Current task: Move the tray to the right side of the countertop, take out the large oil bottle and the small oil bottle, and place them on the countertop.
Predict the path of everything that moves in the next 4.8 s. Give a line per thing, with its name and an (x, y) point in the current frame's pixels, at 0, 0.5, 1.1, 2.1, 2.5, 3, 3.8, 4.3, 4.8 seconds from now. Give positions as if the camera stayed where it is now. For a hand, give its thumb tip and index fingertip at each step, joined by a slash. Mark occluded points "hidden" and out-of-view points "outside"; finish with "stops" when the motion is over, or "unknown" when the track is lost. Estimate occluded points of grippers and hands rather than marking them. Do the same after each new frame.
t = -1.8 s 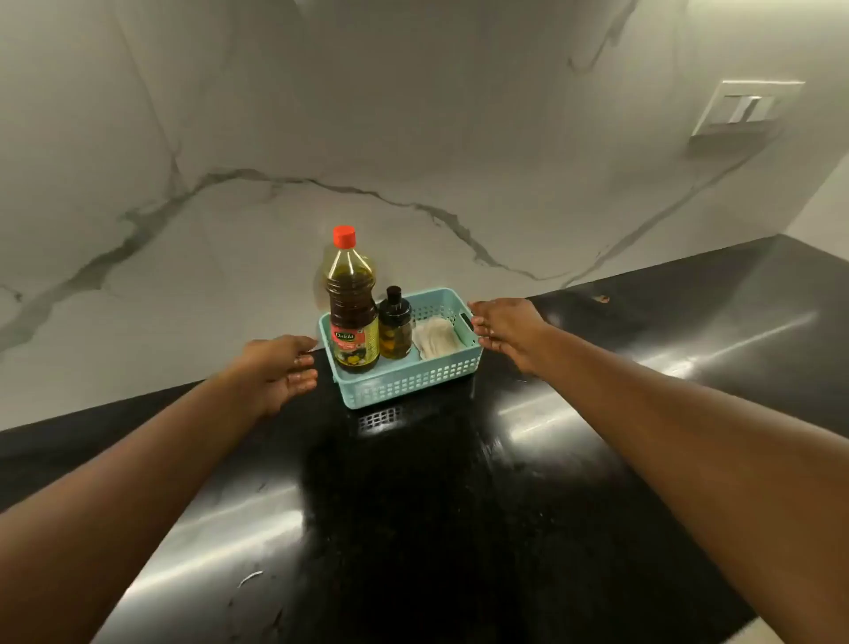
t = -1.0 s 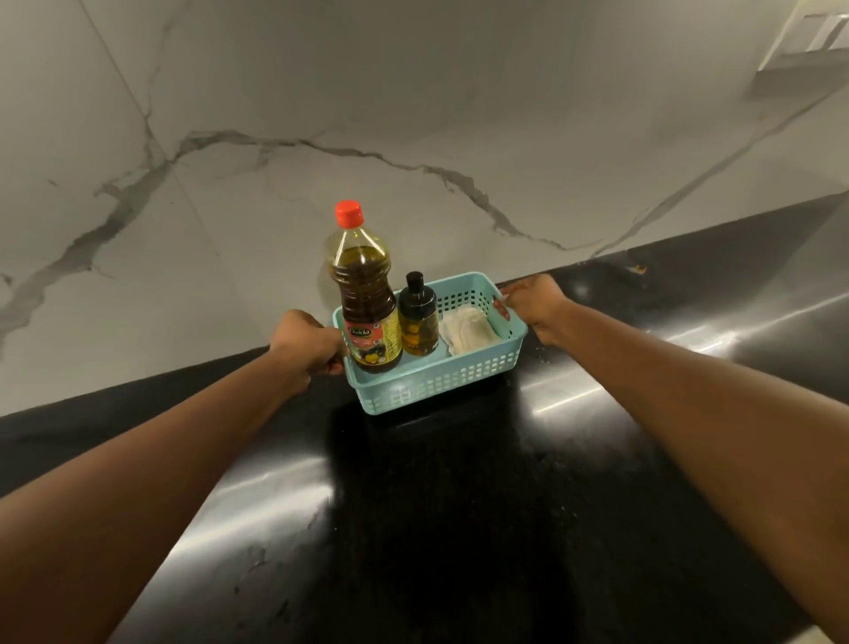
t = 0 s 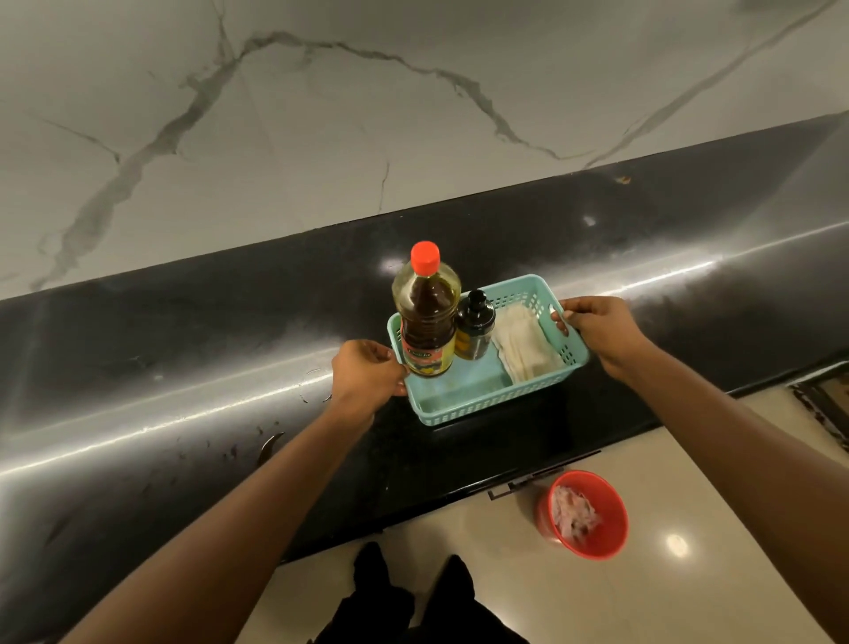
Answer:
turquoise plastic basket tray: (488, 356) (465, 353) stops
large plastic oil bottle: (427, 316) (430, 316) (418, 301) (36, 436) (40, 443) stops
small glass oil bottle: (472, 336) (473, 338) (473, 338) (473, 338) (473, 338) (473, 338) (444, 299) (146, 102) outside
red bottle cap: (424, 256) (433, 256) (410, 236) outside outside stops
black dispenser cap: (476, 309) (477, 312) (477, 312) (477, 312) (477, 312) (477, 312) (447, 262) outside outside
left hand: (403, 375)/(397, 371) (421, 356)/(387, 314) (409, 309)/(385, 278) outside (24, 477)/outside (434, 351)/(426, 302) (437, 314)/(438, 277) (44, 141)/(34, 35) outside
right hand: (564, 315)/(552, 313) (546, 314)/(547, 276) (413, 317)/(412, 257) (3, 453)/outside (47, 451)/(30, 370) (489, 339)/(500, 291) (433, 312)/(444, 273) (88, 89)/(72, 24) outside

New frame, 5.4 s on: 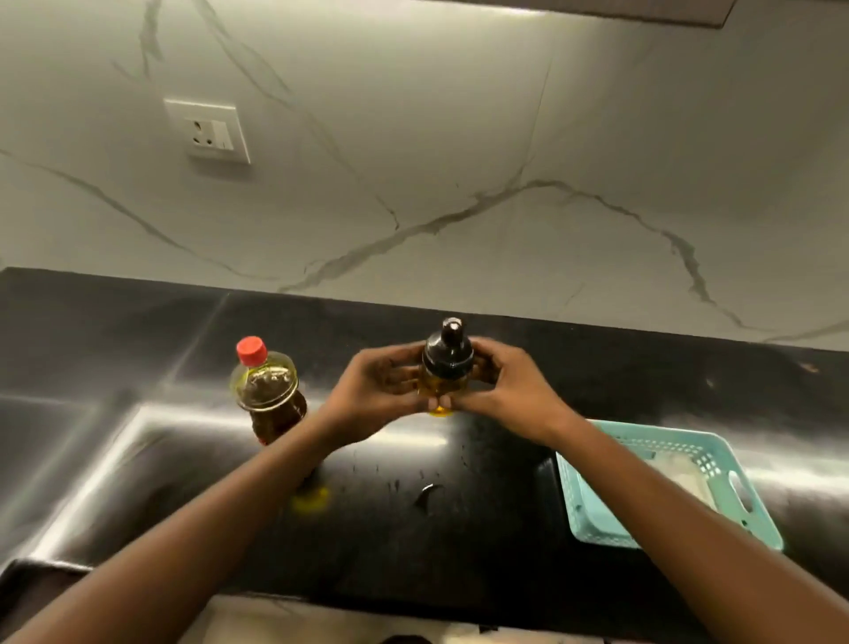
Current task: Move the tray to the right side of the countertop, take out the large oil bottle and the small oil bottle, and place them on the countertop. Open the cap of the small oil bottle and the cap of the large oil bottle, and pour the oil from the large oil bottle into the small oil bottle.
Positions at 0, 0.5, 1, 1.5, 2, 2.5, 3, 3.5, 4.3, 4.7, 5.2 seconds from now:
large plastic oil bottle: (271, 396) (271, 396) (271, 396) (271, 396) (271, 396) (271, 396) (271, 396) (271, 396) (283, 415) (282, 411) (281, 408)
small glass oil bottle: (444, 382) (446, 455) (444, 458) (435, 457) (434, 458) (435, 458) (441, 452) (429, 453) stops
red bottle cap: (251, 349) (251, 349) (251, 349) (251, 349) (251, 349) (251, 349) (251, 349) (251, 349) (250, 350) (260, 330) (346, 519)
black dispenser cap: (450, 348) (449, 432) (447, 435) (437, 435) (437, 435) (440, 434) (492, 501) (499, 505) stops
left hand: (434, 401)/(437, 345) (437, 475)/(444, 422) (443, 478)/(444, 423) (461, 474)/(449, 443) (460, 476)/(450, 445) (461, 476)/(449, 442) (453, 481)/(419, 416) (268, 397)/(216, 370) (284, 376)/(266, 353) (285, 375)/(266, 351) (296, 406)/(225, 359)
right hand: (447, 405)/(447, 349) (442, 480)/(445, 425) (441, 482)/(444, 430) (436, 454)/(452, 434) (433, 456)/(451, 433) (456, 442)/(436, 420) (488, 533)/(500, 497) (341, 390)/(362, 376) (234, 359)/(228, 341) (254, 348)/(251, 340) (338, 530)/(346, 512)

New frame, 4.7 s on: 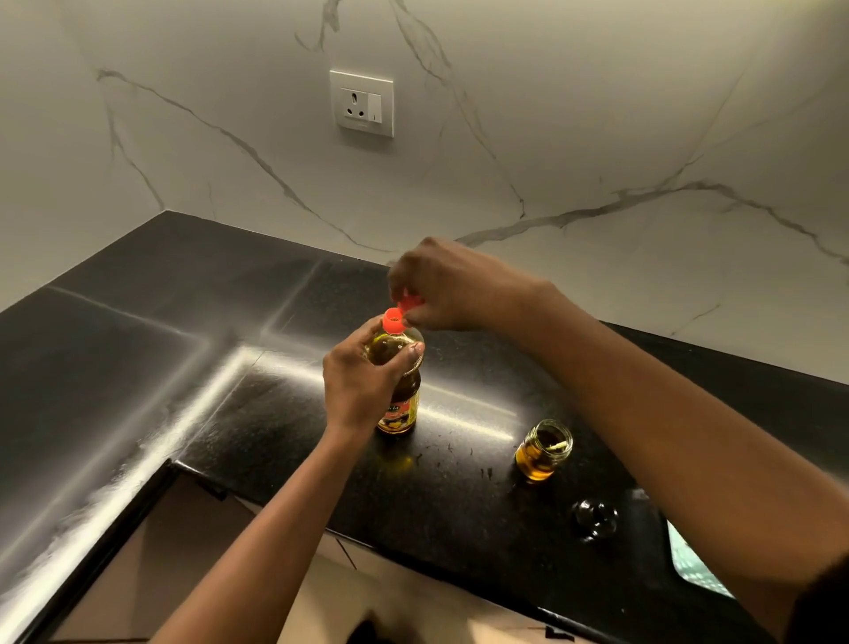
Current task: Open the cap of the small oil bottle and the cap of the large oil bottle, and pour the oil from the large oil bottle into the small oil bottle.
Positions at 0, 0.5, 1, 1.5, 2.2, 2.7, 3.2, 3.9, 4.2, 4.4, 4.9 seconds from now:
large plastic oil bottle: (397, 378) (392, 374) (392, 375) (417, 389) (454, 272) (458, 198) (478, 160) (471, 147) stops
small glass oil bottle: (543, 450) (543, 450) (543, 450) (545, 448) (608, 338) (634, 309) (650, 299) (652, 292) stops
red bottle cap: (411, 300) (442, 492) (450, 494) stops
left hand: (423, 347)/(409, 321) (423, 377)/(363, 321) (426, 377)/(391, 346) (450, 400)/(426, 352) (493, 311)/(490, 249) (491, 239)/(521, 167) (509, 202)/(547, 129) (504, 191)/(544, 113) stops
right hand: (405, 316)/(402, 309) (436, 501)/(443, 485) (538, 476)/(584, 455) (516, 458)/(548, 439) (573, 355)/(615, 309) (604, 324)/(648, 263) (621, 307)/(664, 250) (622, 301)/(666, 242) stops

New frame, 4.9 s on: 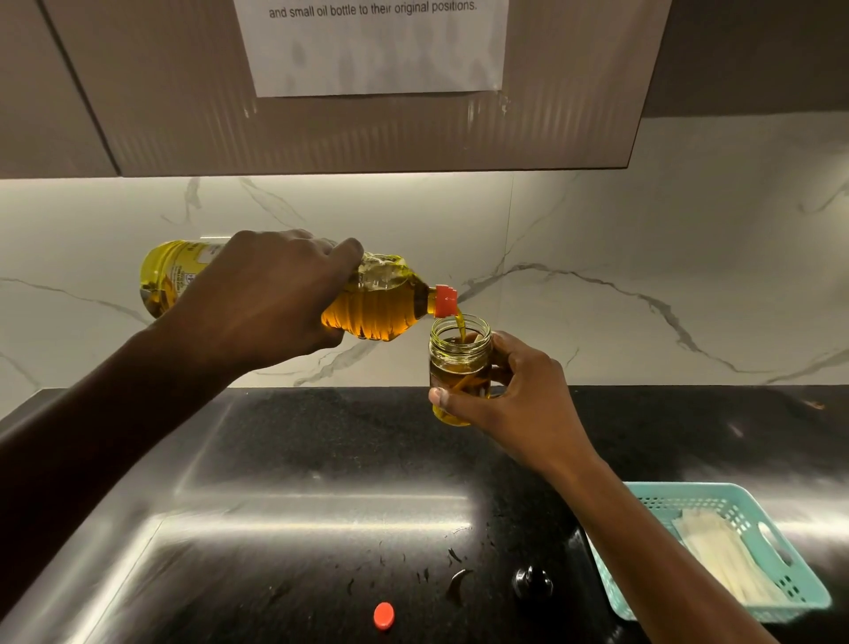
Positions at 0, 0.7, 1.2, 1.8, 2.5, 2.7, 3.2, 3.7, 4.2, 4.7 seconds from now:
large plastic oil bottle: (302, 291) (297, 288) (295, 290) (296, 292) (299, 295) (306, 301) (332, 328) (329, 407) (337, 493) (338, 513)
small glass oil bottle: (460, 370) (459, 368) (456, 367) (457, 367) (457, 369) (457, 369) (456, 375) (461, 418) (468, 488) (474, 511)
left hand: (333, 319)/(338, 265) (328, 317)/(332, 261) (329, 317)/(328, 263) (331, 320)/(327, 267) (335, 330)/(328, 272) (350, 330)/(337, 274) (366, 354)/(346, 305) (355, 417)/(342, 384) (356, 505)/(343, 462) (359, 527)/(344, 484)
right hand: (438, 387)/(463, 331) (437, 386)/(459, 327) (431, 385)/(458, 326) (433, 384)/(460, 325) (434, 386)/(460, 326) (432, 387)/(458, 328) (432, 397)/(459, 335) (438, 446)/(459, 393) (445, 514)/(467, 474) (452, 534)/(477, 498)

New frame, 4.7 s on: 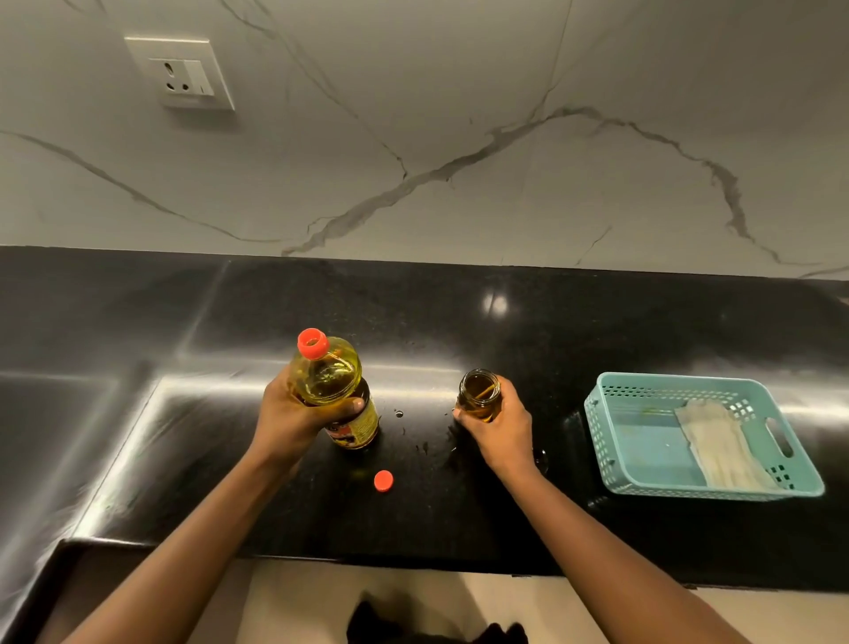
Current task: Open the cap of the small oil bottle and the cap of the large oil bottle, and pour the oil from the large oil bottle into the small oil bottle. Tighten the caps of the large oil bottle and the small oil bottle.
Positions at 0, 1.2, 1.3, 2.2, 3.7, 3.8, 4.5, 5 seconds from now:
small glass oil bottle: (479, 396) (465, 406) stops
red bottle cap: (383, 481) (380, 485) (387, 442) (314, 330) (320, 340) stops
black dispenser cap: (540, 461) (540, 461) (540, 461) (540, 461) (479, 382) (475, 384) stops
left hand: (358, 411)/(340, 366) (345, 385)/(325, 339) (344, 384)/(323, 338) (342, 381)/(326, 343) (499, 421)/(480, 386) stops
right hand: (454, 415)/(481, 382) (375, 481)/(369, 460) (377, 446)/(375, 427) (301, 340)/(313, 327) (493, 402)/(469, 377) (495, 403)/(469, 383) (486, 401)/(484, 383) (479, 403)/(485, 385)

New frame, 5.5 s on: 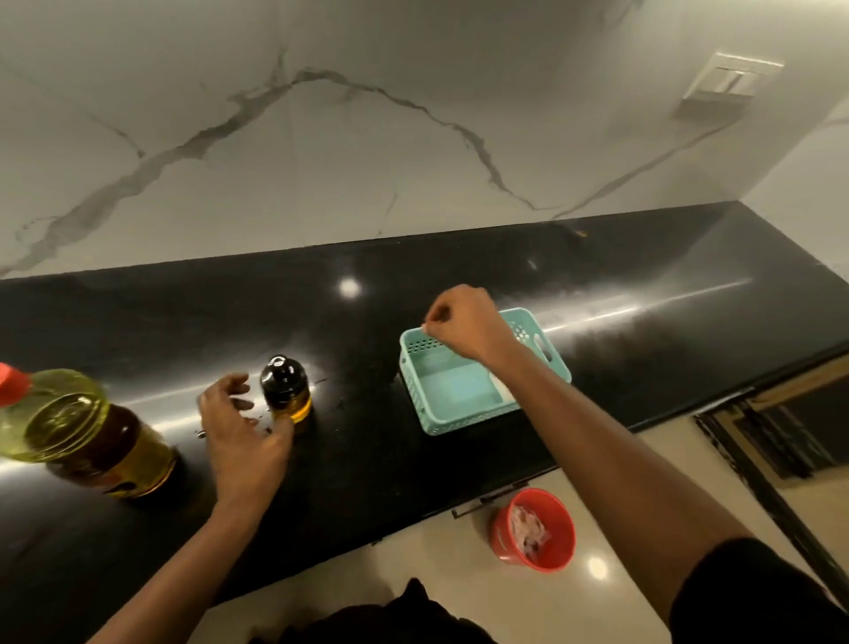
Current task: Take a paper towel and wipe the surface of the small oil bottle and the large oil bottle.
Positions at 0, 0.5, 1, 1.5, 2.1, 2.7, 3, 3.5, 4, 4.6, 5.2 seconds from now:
white paper towel: (503, 386) (510, 362) (511, 362) (532, 356) (330, 339) (279, 364) (267, 359) (262, 362) (240, 361) (251, 366) (276, 355)
left hand: (288, 418)/(248, 379) (366, 437)/(368, 420) (365, 435)/(368, 418) (359, 417)/(359, 398) (318, 403)/(283, 355) (300, 395)/(290, 356) (296, 399)/(290, 359) (293, 405)/(292, 365) (295, 405)/(293, 385) (298, 399)/(294, 365) (307, 400)/(297, 351)
right hand: (430, 331)/(430, 331) (515, 375)/(518, 374) (519, 371)/(520, 371) (534, 336)/(540, 340) (328, 365)/(332, 364) (294, 412)/(295, 368) (292, 392)/(293, 345) (302, 396)/(278, 349) (284, 393)/(268, 372) (278, 369)/(276, 339) (310, 394)/(284, 359)

